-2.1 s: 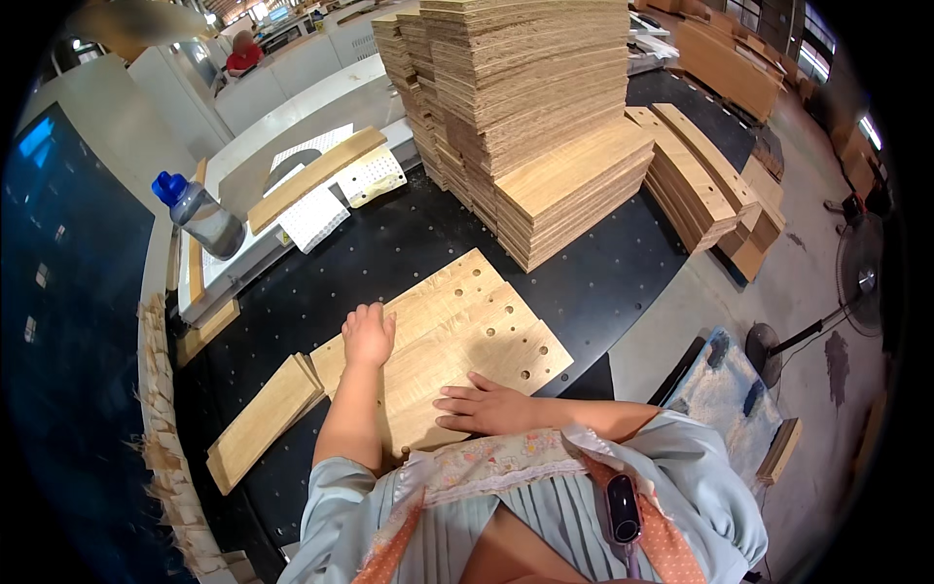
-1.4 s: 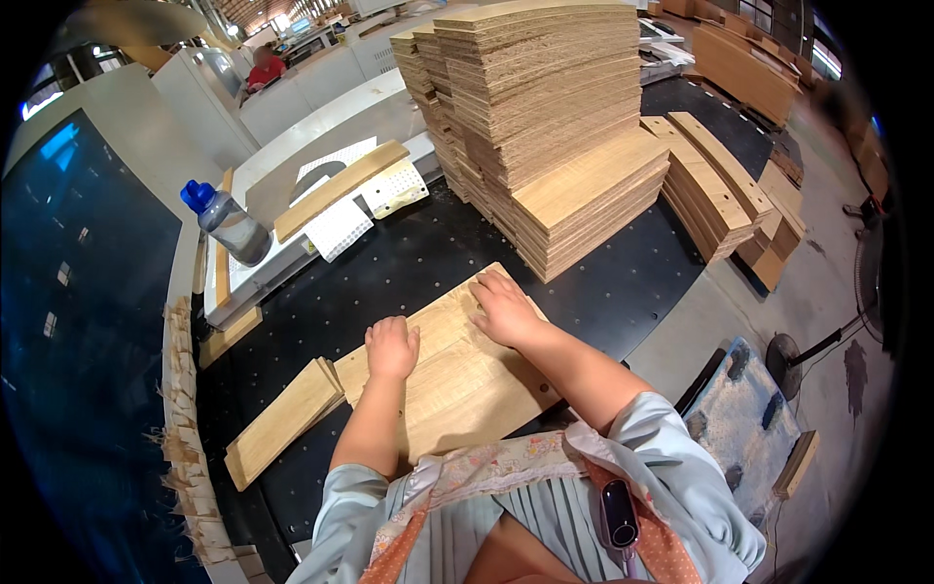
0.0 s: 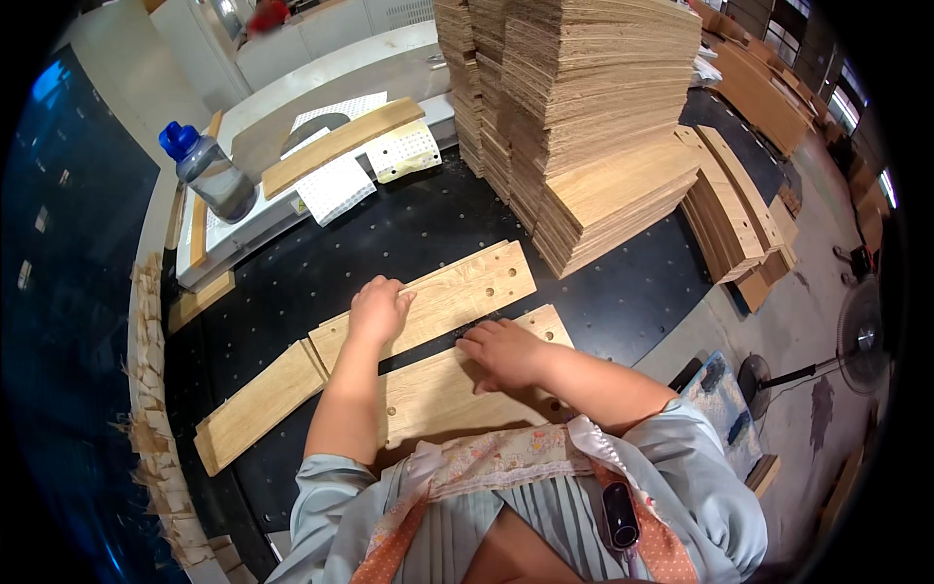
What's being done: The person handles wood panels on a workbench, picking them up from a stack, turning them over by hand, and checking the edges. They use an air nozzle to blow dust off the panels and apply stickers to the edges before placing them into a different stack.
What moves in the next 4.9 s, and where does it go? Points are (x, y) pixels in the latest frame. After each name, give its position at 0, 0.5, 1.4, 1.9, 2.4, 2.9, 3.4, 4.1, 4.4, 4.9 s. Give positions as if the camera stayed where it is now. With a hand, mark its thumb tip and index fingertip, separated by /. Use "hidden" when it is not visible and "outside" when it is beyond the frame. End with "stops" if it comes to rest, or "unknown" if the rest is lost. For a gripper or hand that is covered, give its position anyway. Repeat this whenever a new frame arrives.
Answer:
bundle of wood panels with large drilled holes: (430, 304) (433, 300) (423, 297) (438, 300) (435, 300) (432, 298) (381, 250) (385, 241) (385, 243) (378, 252)
left hand: (411, 294)/(402, 292) (409, 286)/(399, 297) (409, 305)/(397, 278) (407, 325)/(404, 287) (395, 313)/(403, 284) (410, 342)/(410, 285) (354, 277)/(356, 245) (357, 292)/(359, 247) (359, 297)/(365, 257) (339, 293)/(349, 279)
right hand: (480, 387)/(463, 342) (465, 387)/(457, 344) (429, 301)/(431, 283) (514, 419)/(497, 395) (484, 376)/(445, 352) (470, 306)/(441, 268) (418, 249)/(401, 226) (436, 243)/(430, 239) (440, 251)/(431, 251) (432, 253)/(431, 248)

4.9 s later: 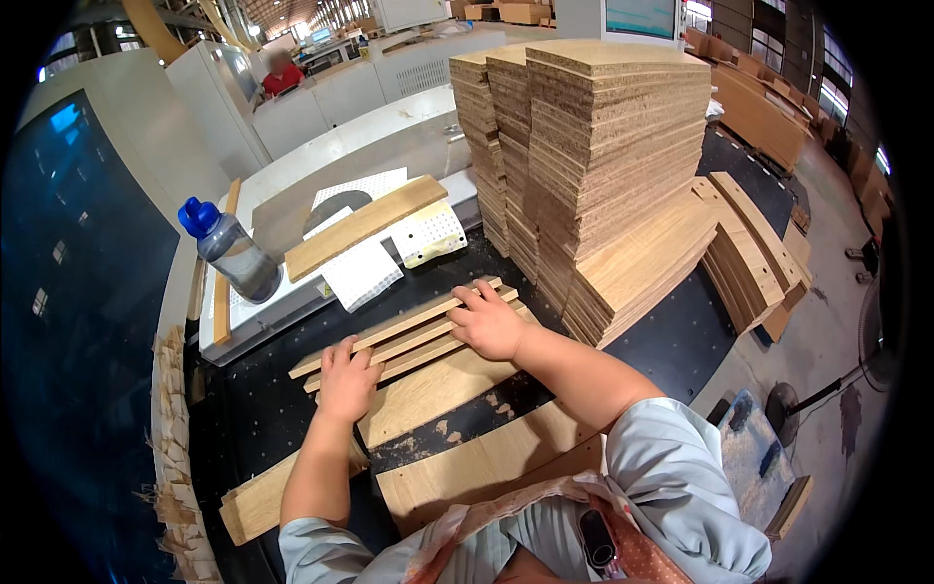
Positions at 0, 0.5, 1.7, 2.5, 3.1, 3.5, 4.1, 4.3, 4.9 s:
bundle of wood panels with large drilled holes: (412, 336) (408, 340) (381, 325) (345, 264) (390, 233) (394, 224) (431, 358) (434, 358) (450, 357)
left hand: (372, 377)/(382, 362) (375, 377)/(386, 367) (348, 370)/(342, 360) (367, 267)/(365, 269) (389, 348)/(375, 330) (421, 328)/(407, 318) (398, 394)/(394, 376) (401, 395)/(398, 376) (426, 382)/(416, 349)
right hand: (465, 336)/(464, 331) (458, 336)/(456, 333) (443, 330)/(431, 319) (404, 340)/(404, 322) (384, 286)/(375, 267) (387, 300)/(377, 271) (501, 353)/(482, 343) (502, 354)/(485, 343) (503, 347)/(483, 324)

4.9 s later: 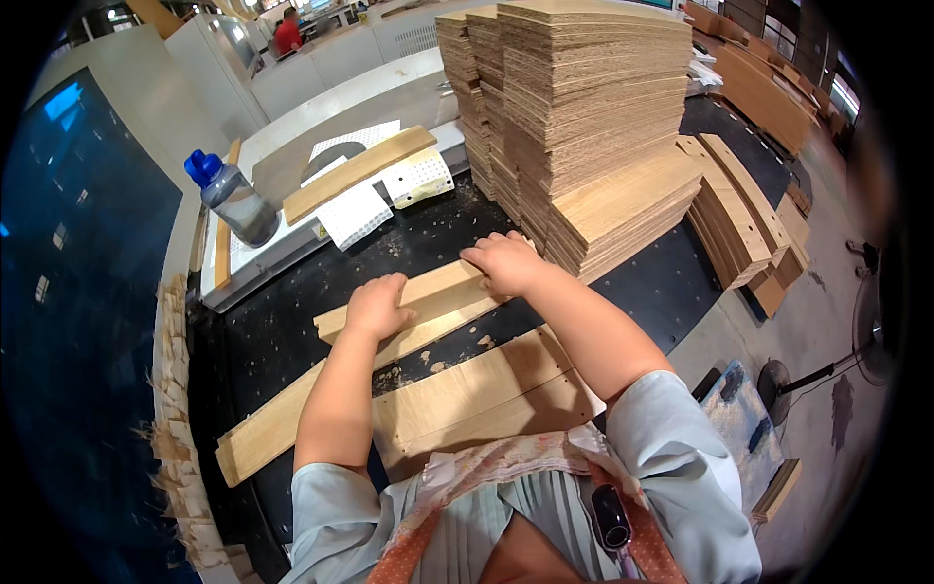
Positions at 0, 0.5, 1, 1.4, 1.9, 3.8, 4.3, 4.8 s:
bundle of wood panels with large drilled holes: (435, 292) (436, 289) (367, 245) (385, 222) (510, 235) (648, 266) (751, 200) (726, 178)
left hand: (412, 316)/(403, 284) (422, 313)/(405, 292) (401, 283)/(363, 251) (409, 265)/(382, 244) (537, 277)/(522, 251) (674, 323)/(659, 298) (621, 358)/(616, 318) (556, 419)/(550, 370)
right hand: (485, 284)/(466, 261) (486, 268)/(467, 254) (421, 275)/(425, 235) (429, 287)/(443, 243) (582, 316)/(591, 286) (662, 386)/(701, 321) (754, 288)/(780, 238) (740, 235)/(750, 200)

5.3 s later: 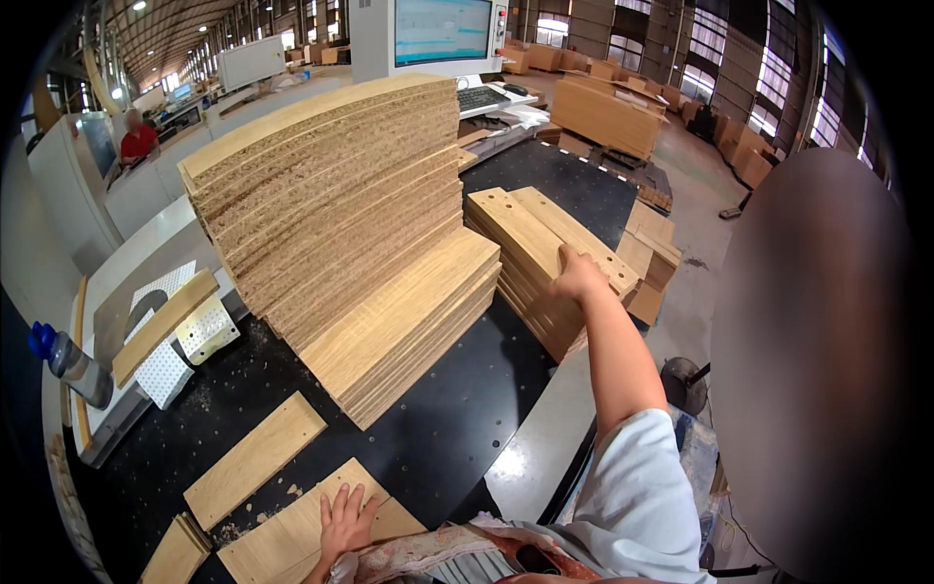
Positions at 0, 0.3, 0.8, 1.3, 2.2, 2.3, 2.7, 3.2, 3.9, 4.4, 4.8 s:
bundle of wood panels with large drilled holes: (525, 237) (523, 238) (541, 254) stops
bundle of wood panels with small drilled holes: (314, 533) (314, 533) (307, 547) (312, 555) (316, 578) (319, 575) (258, 499) (251, 462) (242, 456) (251, 444) (250, 441)
left hand: (373, 519)/(377, 501) (387, 533)/(377, 501) (394, 524)/(378, 490) (259, 578)/(227, 562) outside outside (208, 544)/(187, 526) (212, 497)/(185, 480) (170, 481)/(172, 484) (185, 471)/(182, 475) (184, 471)/(181, 476)
right hand: (554, 295)/(565, 250) (548, 293)/(558, 251) (486, 378)/(500, 344) (418, 501)/(416, 465) (432, 515)/(431, 480) (425, 514)/(425, 479) (339, 451)/(338, 411) (305, 419)/(319, 378) (309, 403)/(325, 375) (201, 430)/(170, 407) (35, 350)/(32, 321)

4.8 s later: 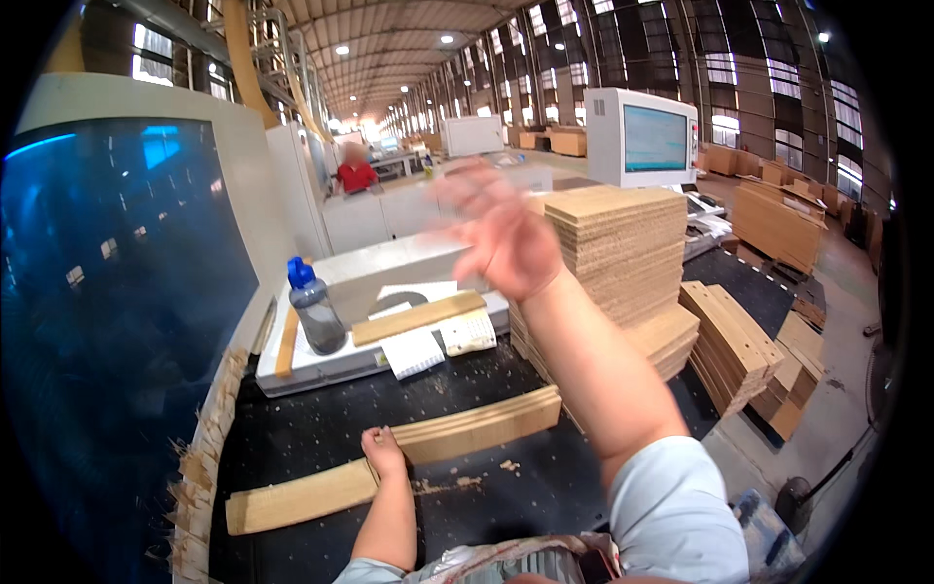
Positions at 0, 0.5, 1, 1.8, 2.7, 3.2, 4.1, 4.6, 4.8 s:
bundle of wood panels with small drilled holes: (470, 426) (468, 432) (473, 432) (476, 431) (471, 433) (468, 429) (489, 467) (483, 519) (471, 487)
left hand: (387, 429)/(380, 432) (388, 433)/(377, 433) (454, 468)/(451, 424) unknown
right hand: (453, 251)/(422, 237) (479, 454)/(461, 418) (523, 447)/(492, 419) (514, 439)/(506, 427) (515, 445)/(508, 435) (507, 441)/(504, 431) (539, 478)/(536, 465) (534, 523)/(527, 513) (517, 484)/(509, 471)

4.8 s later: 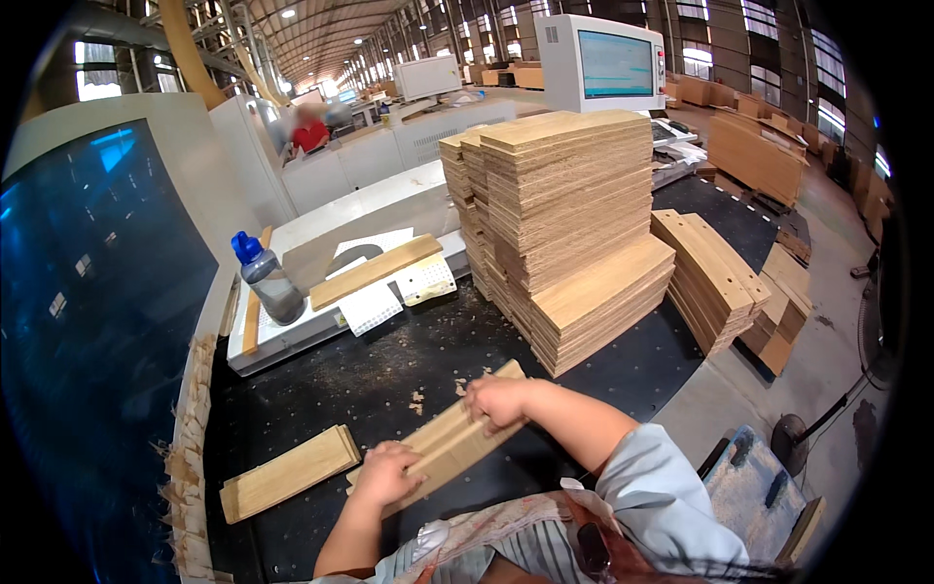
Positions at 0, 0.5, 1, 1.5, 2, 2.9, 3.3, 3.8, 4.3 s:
bundle of wood panels with small drilled holes: (442, 444) (440, 451) (448, 461) (408, 387) (344, 419) (363, 416) (416, 402) (333, 422) (359, 408)
left hand: (425, 480)/(421, 460) (418, 498)/(416, 478) (445, 499)/(445, 479) (397, 458)/(390, 433) (378, 452)/(358, 438) (397, 467)/(372, 439) (395, 471)/(367, 450) (381, 451)/(373, 434) (455, 453)/(451, 443)
right hand: (489, 436)/(480, 423) (486, 451)/(473, 441) (493, 469)/(478, 457) (488, 414)/(495, 379) (389, 452)/(381, 407) (414, 457)/(413, 415) (457, 511)/(435, 488) (419, 474)/(417, 434) (430, 485)/(426, 447)

